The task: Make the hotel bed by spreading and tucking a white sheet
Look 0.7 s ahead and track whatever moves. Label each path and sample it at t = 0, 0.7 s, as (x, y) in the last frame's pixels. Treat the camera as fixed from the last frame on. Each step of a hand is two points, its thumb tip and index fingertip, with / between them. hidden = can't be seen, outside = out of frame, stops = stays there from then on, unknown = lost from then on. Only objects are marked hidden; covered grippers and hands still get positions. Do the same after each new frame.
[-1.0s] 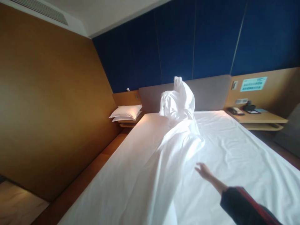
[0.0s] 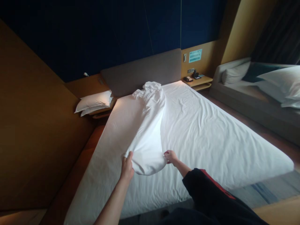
left hand: (131, 151)/(132, 150) (130, 158)/(131, 158)
right hand: (164, 154)/(164, 155) (160, 163)/(160, 164)

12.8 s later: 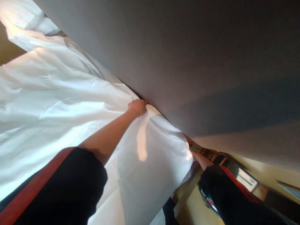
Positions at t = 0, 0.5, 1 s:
white bed sheet: (70, 116) (84, 118) (63, 131)
left hand: (144, 109)/(146, 106) (152, 120)/(156, 117) (151, 129)/(153, 120)

